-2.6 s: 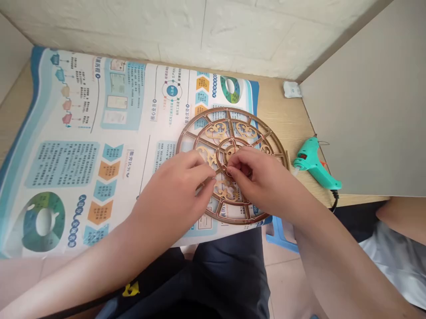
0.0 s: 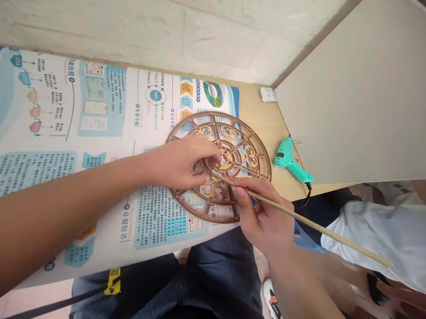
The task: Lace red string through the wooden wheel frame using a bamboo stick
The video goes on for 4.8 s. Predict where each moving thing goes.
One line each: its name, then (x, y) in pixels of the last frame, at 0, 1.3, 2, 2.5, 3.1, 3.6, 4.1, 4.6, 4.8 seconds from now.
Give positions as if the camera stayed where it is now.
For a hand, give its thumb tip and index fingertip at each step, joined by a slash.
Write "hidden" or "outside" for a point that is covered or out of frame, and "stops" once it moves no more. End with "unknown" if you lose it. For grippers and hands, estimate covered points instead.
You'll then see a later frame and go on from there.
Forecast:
long thin bamboo stick: (283, 209) (297, 184) (295, 189) (281, 154) (258, 143) (292, 164) (284, 155) (248, 139) (244, 140)
right hand: (235, 188)/(231, 185) (231, 177)/(226, 181) (238, 182)/(230, 182) (235, 160)/(229, 176) (232, 145)/(229, 163) (229, 163)/(228, 177) (236, 155)/(229, 172) (219, 138)/(223, 161) (223, 140)/(223, 161)

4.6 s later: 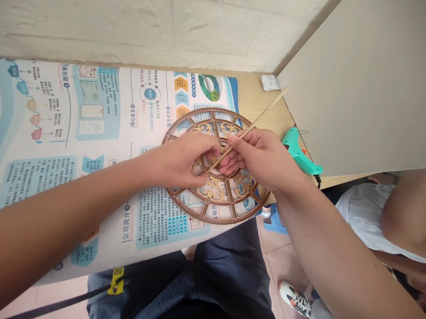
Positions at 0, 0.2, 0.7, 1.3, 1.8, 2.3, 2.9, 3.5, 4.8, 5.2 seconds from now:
long thin bamboo stick: (246, 132) (242, 134) (238, 132) (247, 140) (293, 163) (280, 150) (280, 150) (270, 147) (262, 136) (245, 135)
left hand: (203, 171)/(213, 161) (203, 171)/(212, 162) (202, 171)/(211, 163) (203, 170)/(210, 164) (199, 170)/(212, 164) (204, 170)/(213, 162) (201, 168)/(214, 164) (202, 170)/(215, 166) (200, 172)/(210, 169) (199, 173)/(206, 170)
right hand: (216, 134)/(221, 157) (221, 136)/(221, 157) (211, 133)/(220, 155) (228, 130)/(233, 154) (240, 159)/(232, 167) (240, 146)/(234, 163) (242, 147)/(235, 166) (234, 143)/(232, 165) (220, 147)/(222, 168) (214, 138)/(223, 162)

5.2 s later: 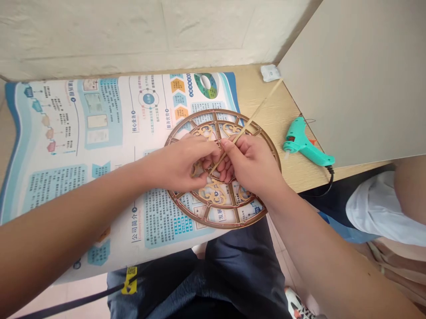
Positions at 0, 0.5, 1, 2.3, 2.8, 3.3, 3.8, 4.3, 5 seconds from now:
long thin bamboo stick: (244, 129) (239, 128) (259, 129) hidden (283, 150) (272, 143) (258, 140) (255, 138) (283, 140)
left hand: (201, 172)/(208, 168) (201, 174)/(209, 170) (202, 174)/(203, 170) (201, 176)/(203, 171) (202, 174)/(203, 171) (202, 174)/(204, 173) (201, 173)/(200, 173) (202, 173)/(199, 174) (199, 173)/(203, 172)
right hand: (212, 135)/(224, 160) (210, 136)/(223, 161) (218, 146)/(221, 167) unknown

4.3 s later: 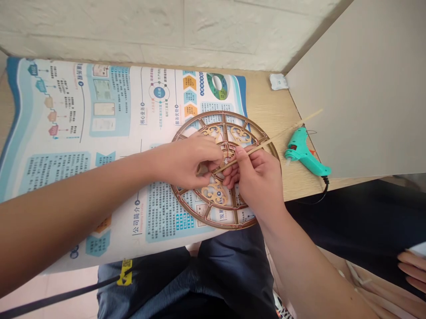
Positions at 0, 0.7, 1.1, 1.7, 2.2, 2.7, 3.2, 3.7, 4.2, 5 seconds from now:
long thin bamboo stick: (265, 144) (292, 148) (289, 147) (289, 148) (293, 150) (288, 148) (288, 148) (293, 147) (299, 148) (303, 149)
left hand: (207, 172)/(206, 173) (206, 172)/(211, 172) (210, 174)/(213, 174) (212, 174)/(212, 177) (213, 174)/(212, 176) (211, 174)/(212, 176) (212, 174)/(212, 177) (213, 173)/(213, 177) (215, 169)/(216, 176) (217, 169)/(219, 176)
right hand: (233, 142)/(233, 163) (235, 154)/(231, 165) (238, 152)/(233, 166) (236, 154)/(233, 167) (237, 155)/(233, 166) (237, 154)/(233, 167) (235, 155)/(231, 169) (243, 150)/(240, 166) (247, 150)/(242, 166) (251, 150)/(244, 168)

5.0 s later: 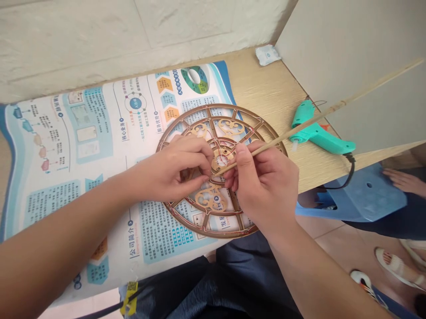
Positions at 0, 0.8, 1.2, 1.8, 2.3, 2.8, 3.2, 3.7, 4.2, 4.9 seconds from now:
long thin bamboo stick: (298, 129) (303, 129) (307, 129) (312, 143) (317, 149) (324, 159) (323, 148) (320, 145) (318, 143) (311, 155)
left hand: (204, 173)/(207, 180) (204, 173)/(211, 178) (205, 174)/(209, 178) (205, 174)/(207, 179) (205, 174)/(208, 180) (205, 175)/(208, 180) (207, 177)/(207, 181) (212, 178)/(211, 182) (214, 178)/(214, 182) (210, 177)/(210, 180)
right hand: (235, 144)/(233, 167) (229, 150)/(227, 165) (224, 152)/(223, 166) (220, 164)/(218, 176) (231, 160)/(227, 175) (229, 169)/(226, 187) (241, 154)/(234, 171) (251, 147)/(244, 161) (249, 145)/(244, 163) (239, 164)/(237, 188)

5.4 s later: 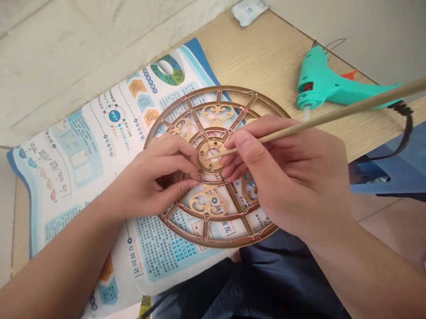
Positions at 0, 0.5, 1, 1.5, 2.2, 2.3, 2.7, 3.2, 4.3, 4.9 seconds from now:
long thin bamboo stick: (313, 123) (254, 169) (214, 130) stops
left hand: (200, 182)/(199, 183) (195, 180)/(197, 182) (194, 179)/(196, 181) (194, 181)/(199, 186) (194, 181)/(194, 184) (193, 181)/(194, 187) (192, 180)/(195, 184) (195, 182)/(194, 186) (191, 180)/(194, 188) (182, 181)/(186, 184)
right hand: (230, 130)/(225, 156) (248, 152)/(223, 140) (208, 173)/(202, 181) (206, 175)/(202, 187) (207, 176)/(204, 189) (206, 177)/(205, 189) (203, 182)/(200, 188) (202, 181)/(203, 189) (205, 177)/(204, 188) (200, 181)/(202, 189)

